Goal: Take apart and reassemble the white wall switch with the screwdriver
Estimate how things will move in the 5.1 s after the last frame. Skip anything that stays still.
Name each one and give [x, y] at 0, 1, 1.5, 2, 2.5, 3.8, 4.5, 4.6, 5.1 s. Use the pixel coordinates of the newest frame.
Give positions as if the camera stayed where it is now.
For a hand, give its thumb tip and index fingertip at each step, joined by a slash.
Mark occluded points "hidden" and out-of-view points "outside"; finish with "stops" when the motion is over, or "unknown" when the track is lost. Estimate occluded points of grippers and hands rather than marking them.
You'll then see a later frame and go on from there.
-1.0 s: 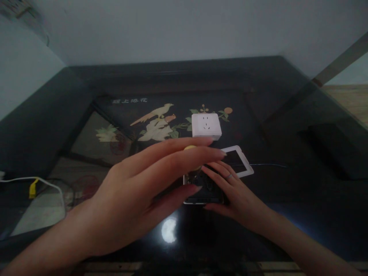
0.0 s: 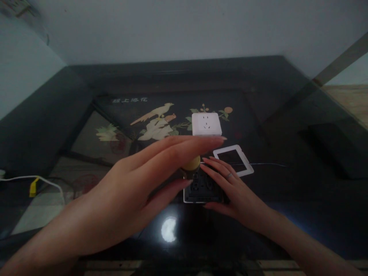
left hand: [186, 173]/[219, 149] [187, 174]/[217, 152] [184, 168]/[210, 129] [192, 175]/[214, 152] [191, 176]/[213, 154] [191, 176]/[217, 143] [193, 176]/[210, 153] [195, 176]/[212, 148] [195, 172]/[207, 147]

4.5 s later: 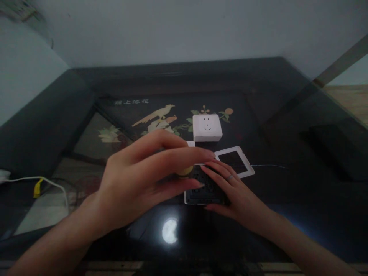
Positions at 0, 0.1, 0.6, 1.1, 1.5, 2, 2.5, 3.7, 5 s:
yellow and black screwdriver: [186, 171] [187, 170] [185, 166] [183, 166] [176, 169] [152, 121] [165, 142] [167, 144] [167, 144]
dark gray switch module: [205, 186] [205, 186] [205, 186] [205, 186] [205, 186] [205, 186] [205, 186] [213, 190] [211, 215]
left hand: [194, 178]/[211, 155] [195, 178]/[212, 151] [196, 174]/[207, 149] [193, 179]/[211, 152] [201, 181]/[186, 159] [151, 128]/[142, 119] [162, 146]/[164, 141] [189, 188]/[203, 175] [189, 181]/[183, 182]
right hand: [206, 202]/[200, 166] [206, 202]/[200, 166] [205, 202]/[200, 168] [206, 202]/[200, 168] [207, 207]/[200, 170] [207, 204]/[200, 173] [205, 204]/[201, 176] [221, 196]/[201, 177] [224, 225]/[193, 202]

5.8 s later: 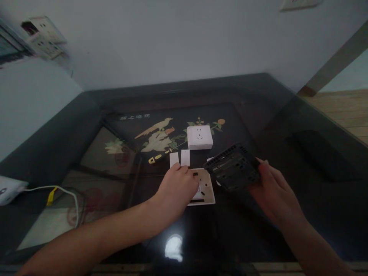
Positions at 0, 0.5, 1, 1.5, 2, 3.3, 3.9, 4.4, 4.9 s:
dark gray switch module: [233, 168] [242, 169] [230, 165] [217, 168] [202, 194] [201, 199] [166, 188] [175, 195] [181, 212]
small metal screw: [174, 169] [167, 160] [160, 152] [154, 144] hidden hidden hidden hidden hidden
small metal screw: hidden hidden hidden hidden hidden hidden [164, 147] [148, 148] hidden
left hand: [190, 185]/[191, 185] [193, 182]/[194, 183] [157, 154]/[160, 153] [152, 146]/[154, 145] [197, 221]/[201, 159] [203, 229]/[196, 169] [167, 194]/[161, 185] [165, 204]/[173, 201] [171, 213]/[174, 221]
right hand: [256, 162]/[235, 161] [275, 160]/[250, 161] [250, 154]/[231, 157] [224, 173]/[217, 165] [215, 208]/[204, 185] [214, 189]/[208, 190] [161, 142]/[162, 144] [142, 145]/[142, 139] [187, 193]/[173, 189]

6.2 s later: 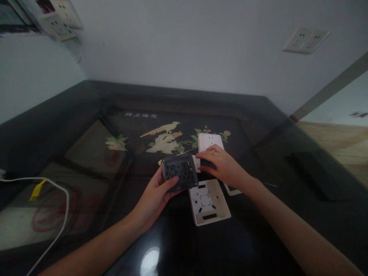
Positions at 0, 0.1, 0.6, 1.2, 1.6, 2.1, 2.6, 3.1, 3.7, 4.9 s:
dark gray switch module: [180, 172] [180, 173] [183, 171] [178, 172] [175, 171] [176, 173] [174, 171] [176, 170] [178, 170] [195, 196]
white rocker cover: [197, 163] [196, 164] [200, 165] [202, 158] [193, 168] [187, 171] [185, 169] [187, 169] [186, 170] [204, 199]
left hand: [181, 175]/[178, 163] [181, 175]/[178, 162] [190, 187]/[180, 164] [189, 195]/[181, 169] [189, 190]/[170, 154] [191, 193]/[172, 154] [189, 189]/[170, 155] [179, 178]/[176, 158] [177, 180]/[177, 160] [209, 209]/[203, 177]
right hand: [199, 168]/[194, 158] [197, 171]/[192, 159] [200, 173]/[193, 162] [205, 164]/[196, 151] [198, 181]/[189, 155] [192, 185]/[182, 158] [191, 183]/[178, 163] [189, 186]/[180, 165] [188, 186]/[180, 167] [220, 219]/[225, 180]

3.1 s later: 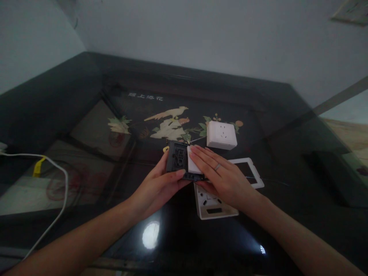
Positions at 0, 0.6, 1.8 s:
dark gray switch module: [184, 161] [185, 161] [207, 196]
white rocker cover: [195, 160] [194, 161] [222, 203]
left hand: [187, 170]/[184, 147] [184, 172]/[185, 149] [223, 212]/[218, 174]
right hand: [196, 179]/[188, 156] [195, 179]/[188, 157] [239, 228]/[253, 184]

